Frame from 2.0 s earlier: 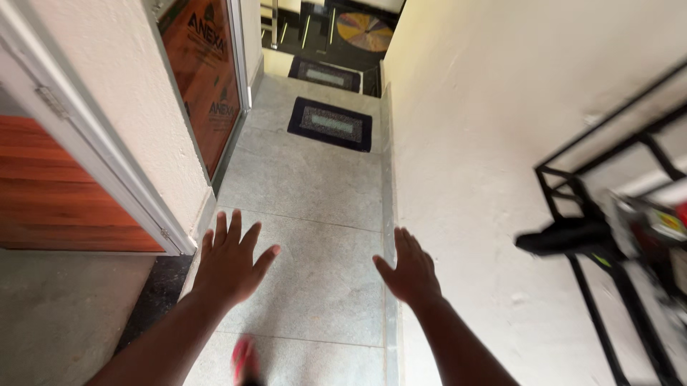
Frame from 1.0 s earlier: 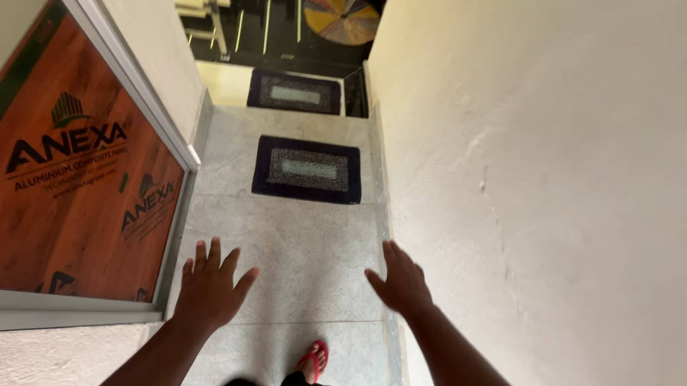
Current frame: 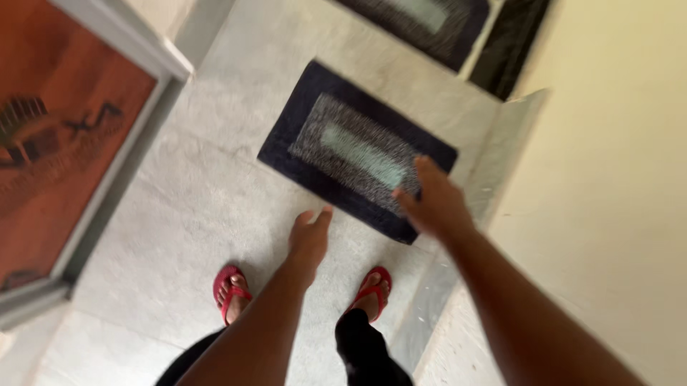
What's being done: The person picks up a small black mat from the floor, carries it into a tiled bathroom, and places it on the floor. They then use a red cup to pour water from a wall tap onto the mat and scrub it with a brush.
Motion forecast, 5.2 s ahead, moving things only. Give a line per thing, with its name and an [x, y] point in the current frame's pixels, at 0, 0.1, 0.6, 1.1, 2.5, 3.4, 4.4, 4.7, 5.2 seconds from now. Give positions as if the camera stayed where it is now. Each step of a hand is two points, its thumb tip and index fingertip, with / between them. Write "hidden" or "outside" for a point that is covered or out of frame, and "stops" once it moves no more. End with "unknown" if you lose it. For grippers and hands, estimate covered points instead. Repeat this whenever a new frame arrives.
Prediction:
small black mat with grey and teal centre: [360, 153] [360, 153] [360, 153] [360, 154] outside hidden hidden hidden hidden
left hand: [326, 210]/[309, 215] [326, 203]/[315, 211] [333, 193]/[324, 209] [336, 183]/[331, 189] outside unknown
right hand: [395, 190]/[421, 155] [390, 174]/[408, 143] [379, 126]/[392, 105] [383, 122]/[394, 114] unknown

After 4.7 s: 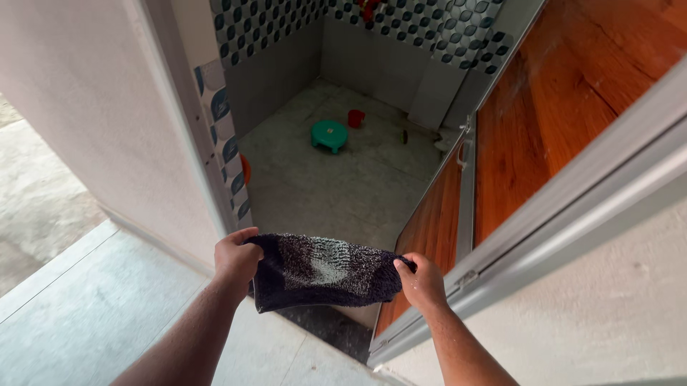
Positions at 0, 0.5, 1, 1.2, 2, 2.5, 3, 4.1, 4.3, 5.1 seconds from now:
small black mat with grey and teal centre: [325, 271] [341, 190] [349, 143] [349, 122] [360, 73] [353, 52] [365, 36] [365, 43] [364, 52] [356, 87]
left hand: [259, 255]/[256, 230] [292, 158]/[287, 148] [308, 111]/[306, 108] [312, 93]/[311, 92] [327, 50]/[325, 51] [324, 34]/[319, 31] [339, 19]/[337, 16] [344, 29]/[347, 27] [346, 37]/[348, 37] [337, 83]/[341, 84]
right hand: [396, 260]/[401, 262] [397, 177]/[399, 182] [397, 131]/[401, 137] [396, 115]/[401, 120] [397, 70]/[399, 72] [388, 48]/[391, 51] [395, 36]/[397, 38] [387, 53]/[389, 56] [385, 60]/[387, 63] [375, 103]/[376, 103]

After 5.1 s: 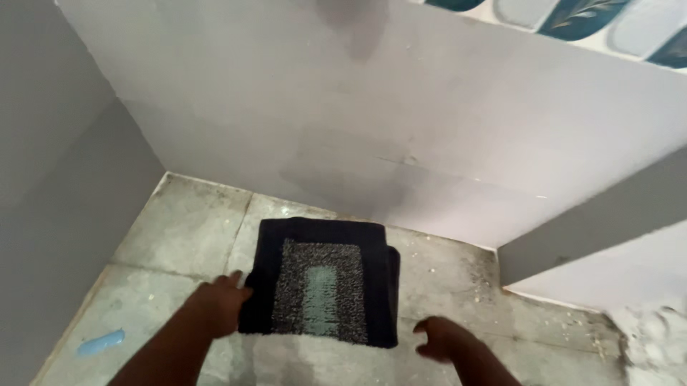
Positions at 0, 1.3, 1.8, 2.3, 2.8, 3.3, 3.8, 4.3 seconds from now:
small black mat with grey and teal centre: [320, 284] [345, 238] stops
red plastic cup: hidden hidden [334, 303] [333, 256] stops
left hand: [232, 313]/[251, 290] [307, 285]/[309, 236] [328, 266]/[318, 220] [313, 247]/[299, 218] [364, 186]/[346, 170] [396, 121]/[368, 115] [352, 147]/[345, 152] [356, 193]/[367, 204]
right hand: [418, 348]/[414, 328] outside/[358, 382] [361, 302]/[364, 302] [354, 261]/[359, 263] [396, 169]/[406, 166] outside outside [367, 186]/[357, 190]

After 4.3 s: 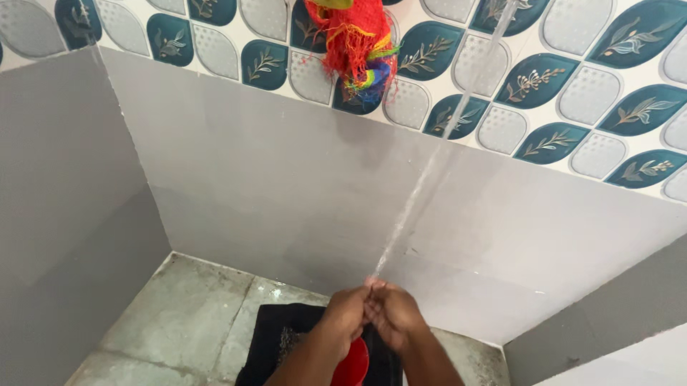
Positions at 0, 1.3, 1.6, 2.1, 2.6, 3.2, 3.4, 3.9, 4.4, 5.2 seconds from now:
small black mat with grey and teal centre: [295, 338] [295, 338] [295, 338] [295, 338] [295, 338] [295, 338] [322, 369] [338, 349] [353, 351] [358, 336]
red plastic cup: [352, 365] [346, 344] [361, 304] [370, 291] [396, 319] [395, 329] [389, 308] [404, 297] [445, 296] [447, 273]
left hand: [364, 288]/[374, 298] [325, 349]/[321, 345] [340, 316]/[339, 312] [341, 294]/[342, 293] [327, 323]/[321, 328] outside/[293, 385] outside [343, 327]/[334, 328] [358, 280]/[362, 293] [370, 292]/[368, 279]
right hand: [375, 281]/[365, 285] [363, 314]/[358, 315] [368, 316]/[358, 309] [371, 294]/[379, 274] [385, 328]/[398, 310] [391, 336]/[392, 309] [392, 327]/[393, 305] [401, 320]/[397, 297] [430, 311]/[412, 282] [428, 303]/[407, 272]

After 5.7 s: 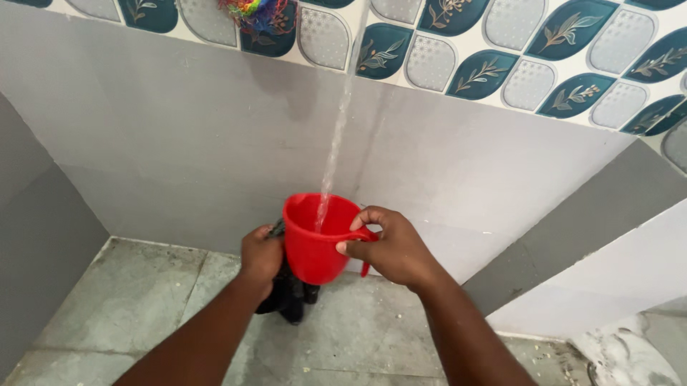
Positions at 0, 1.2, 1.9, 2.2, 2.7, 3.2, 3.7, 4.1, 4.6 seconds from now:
small black mat with grey and teal centre: [288, 292] [309, 293] [268, 302] [274, 307] [260, 320] [268, 335] [272, 314] [275, 315] [278, 309]
red plastic cup: [321, 238] [332, 209] [328, 212] [330, 221] [329, 230] [322, 258] [340, 239] [346, 237] [368, 239]
left hand: [287, 236]/[293, 229] [304, 249]/[310, 243] [281, 269]/[271, 268] [277, 266]/[282, 261] [289, 277]/[281, 268] [292, 289]/[288, 290] [312, 277]/[297, 267] [305, 258]/[302, 252] [304, 240]/[299, 245]
right hand: [340, 246]/[353, 241] [352, 227]/[362, 212] [346, 231]/[357, 216] [347, 236]/[356, 214] [346, 255]/[340, 230] [349, 279]/[324, 263] [365, 259]/[343, 241] [366, 264]/[341, 242] [385, 251]/[378, 229]

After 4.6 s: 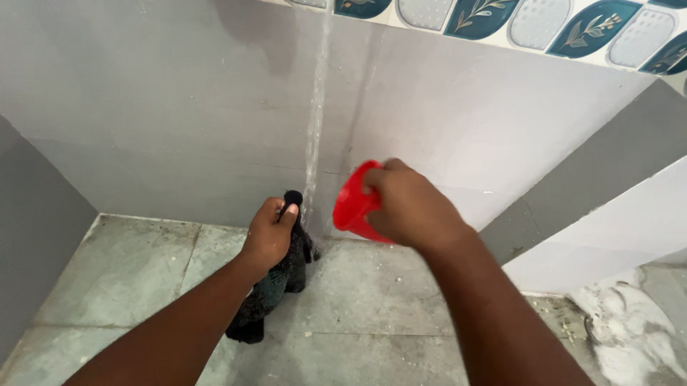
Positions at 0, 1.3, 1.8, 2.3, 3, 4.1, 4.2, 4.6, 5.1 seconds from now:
small black mat with grey and teal centre: [274, 279] [189, 256] [223, 278] [252, 281] [285, 342] [189, 342] [223, 345] [252, 342] [259, 325]
red plastic cup: [360, 202] [305, 261] stops
left hand: [295, 208]/[290, 213] [171, 178]/[169, 188] [236, 220]/[241, 218] [216, 210]/[201, 220] [304, 276]/[300, 296] [219, 298]/[211, 294] [253, 319]/[239, 326] [248, 295]/[230, 295] [183, 320]/[178, 305]
right hand: [379, 214]/[371, 192] [316, 288]/[317, 277] [236, 302]/[242, 257] [313, 269]/[313, 268] [287, 329]/[289, 294] [264, 280]/[236, 273] [282, 287]/[262, 281] [372, 340]/[357, 329] [335, 337]/[360, 312]

